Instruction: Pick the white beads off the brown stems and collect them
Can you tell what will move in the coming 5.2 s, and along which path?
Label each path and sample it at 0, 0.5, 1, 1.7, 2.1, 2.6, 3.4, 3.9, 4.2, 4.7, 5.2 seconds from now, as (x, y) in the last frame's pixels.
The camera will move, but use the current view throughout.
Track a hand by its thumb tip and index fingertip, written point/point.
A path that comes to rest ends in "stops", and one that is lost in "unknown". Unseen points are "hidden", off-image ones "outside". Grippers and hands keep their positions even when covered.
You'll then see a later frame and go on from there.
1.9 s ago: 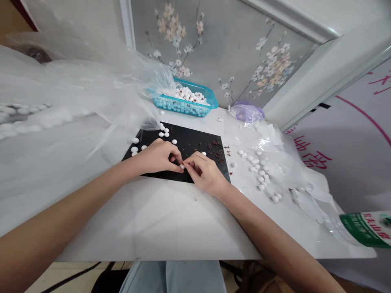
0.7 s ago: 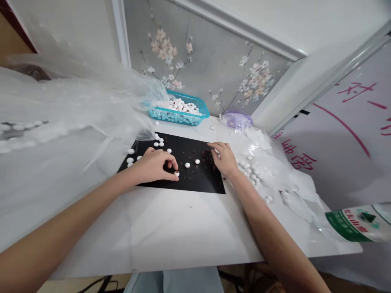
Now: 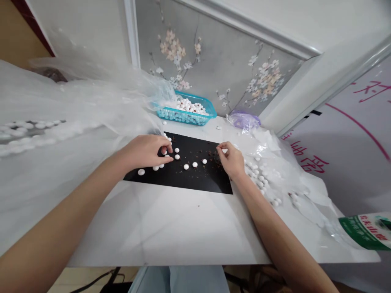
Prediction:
white bead: (186, 167) (186, 167) (186, 167) (185, 175) (184, 175) (184, 175) (190, 172) stops
white bead: (177, 157) (177, 157) hidden hidden hidden (178, 156) (174, 158) (172, 139) (173, 139) (173, 136) (195, 157)
left hand: (173, 159)/(170, 155) (171, 158)/(168, 158) (185, 170)/(186, 163) (186, 180)/(184, 167) (186, 180)/(184, 168) (178, 161)/(178, 151) (176, 154)/(176, 154) (174, 139)/(172, 137) (172, 138)/(172, 138) (171, 136)/(173, 135) (193, 159)/(197, 154)
right hand: (219, 148)/(218, 149) (217, 151)/(215, 149) (213, 151)/(210, 150) (189, 174)/(185, 176) (193, 181)/(187, 183) (190, 176)/(186, 177) (194, 157)/(192, 158) (183, 157)/(179, 159) (183, 156)/(178, 157) (179, 152)/(177, 154) (205, 154)/(204, 152)

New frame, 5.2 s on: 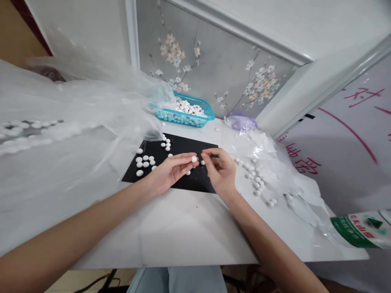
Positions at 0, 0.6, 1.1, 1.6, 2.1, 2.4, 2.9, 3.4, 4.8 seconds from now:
white bead: (194, 159) (196, 161) (195, 159) (194, 159) (188, 161) (188, 168) stops
white bead: hidden hidden hidden hidden hidden hidden hidden (172, 155) (179, 182)
left hand: (192, 160)/(196, 155) (194, 161)/(197, 159) (194, 160)/(195, 158) (193, 159)/(194, 157) (189, 162)/(188, 161) (188, 169)/(190, 168) (186, 165)/(189, 163) (170, 154)/(174, 154) (178, 184)/(180, 175)
right hand: (204, 155)/(203, 154) (202, 160)/(198, 158) (198, 164)/(197, 158) (198, 164)/(197, 159) (207, 159)/(205, 154) (202, 165)/(200, 163) (206, 156)/(200, 151) (204, 155)/(199, 155) (182, 179)/(182, 184)

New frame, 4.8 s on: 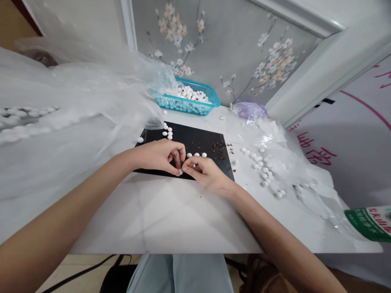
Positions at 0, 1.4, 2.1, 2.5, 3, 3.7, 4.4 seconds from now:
white bead: (197, 155) (197, 155) (197, 155) (197, 155) (197, 155) (189, 157) hidden
white bead: (180, 172) (179, 171) (179, 171) (181, 170) (185, 162) (183, 160) hidden
left hand: (179, 174)/(181, 165) (180, 175)/(179, 161) (180, 176)/(177, 161) (182, 174)/(180, 161) (185, 166)/(188, 152) (180, 151)/(183, 142) (178, 150)/(181, 147)
right hand: (184, 169)/(184, 173) (181, 169)/(179, 170) (188, 179)/(180, 178) (198, 163)/(188, 161) (191, 177)/(193, 145) (179, 166)/(183, 150) (186, 158)/(188, 158)

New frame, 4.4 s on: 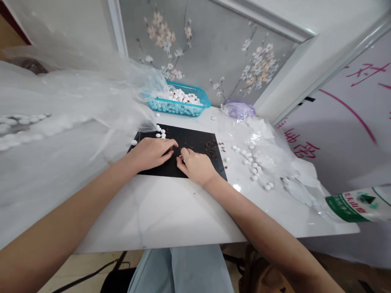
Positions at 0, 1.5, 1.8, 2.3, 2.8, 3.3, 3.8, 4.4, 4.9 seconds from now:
white bead: hidden hidden hidden (149, 149) (154, 152) (183, 158) (185, 160) stops
left hand: (171, 151)/(175, 149) (147, 139)/(146, 141) (147, 143)/(140, 141) (152, 151)/(146, 149) (153, 148)/(148, 150) (180, 159)/(179, 155) (184, 163)/(183, 151) (184, 163)/(181, 154) (184, 163)/(180, 153)
right hand: (179, 158)/(182, 158) (191, 144)/(189, 145) (221, 150)/(217, 149) (207, 149)/(204, 150) (205, 147)/(202, 146) (202, 150)/(198, 145) (192, 160)/(189, 160) (192, 163)/(192, 160) (191, 164)/(190, 160)

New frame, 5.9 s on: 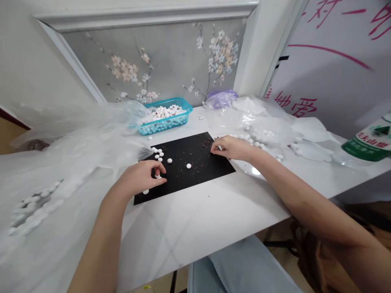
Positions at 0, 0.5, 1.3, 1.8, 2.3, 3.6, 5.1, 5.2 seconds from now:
white bead: (159, 177) (158, 177) (187, 177) (187, 177) (188, 177) hidden (187, 167) (186, 167)
white bead: hidden hidden hidden hidden (152, 222) hidden (193, 156) (194, 156)
left hand: (165, 179)/(163, 176) (159, 180)/(160, 177) (189, 179)/(186, 158) (190, 180)/(187, 158) (190, 181)/(187, 162) (189, 178)/(186, 183) (188, 171)/(186, 164) (188, 169)/(186, 161)
right hand: (216, 152)/(213, 155) (211, 146)/(207, 148) (191, 174)/(193, 178) (197, 179)/(192, 181) (196, 179)/(195, 181) (174, 194)/(166, 195) (190, 154)/(196, 153) (191, 151)/(196, 151)

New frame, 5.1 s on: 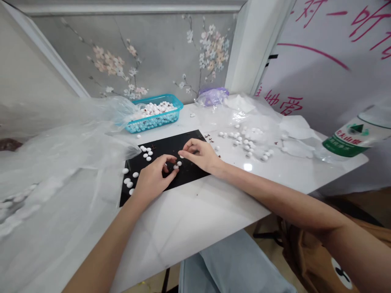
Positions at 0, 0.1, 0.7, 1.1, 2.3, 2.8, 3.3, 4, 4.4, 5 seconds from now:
white bead: (175, 167) (175, 167) (180, 163) (181, 163) (182, 164) (181, 164) (177, 159) (183, 171) stops
left hand: (177, 171)/(175, 164) (177, 170)/(175, 161) (181, 166)/(179, 163) (183, 166)/(179, 163) (181, 162)/(182, 166) (180, 161)/(179, 167) (176, 160)/(178, 159) (182, 173)/(184, 166) (159, 167)/(160, 163) (182, 173)/(184, 170)
right hand: (178, 154)/(185, 152) (179, 151)/(185, 150) (221, 158)/(221, 154) (217, 150)/(215, 150) (189, 161)/(176, 158) (185, 166)/(179, 165) (195, 145)/(197, 143) (201, 149)/(198, 151) (199, 146)/(197, 147) (192, 159)/(191, 161)

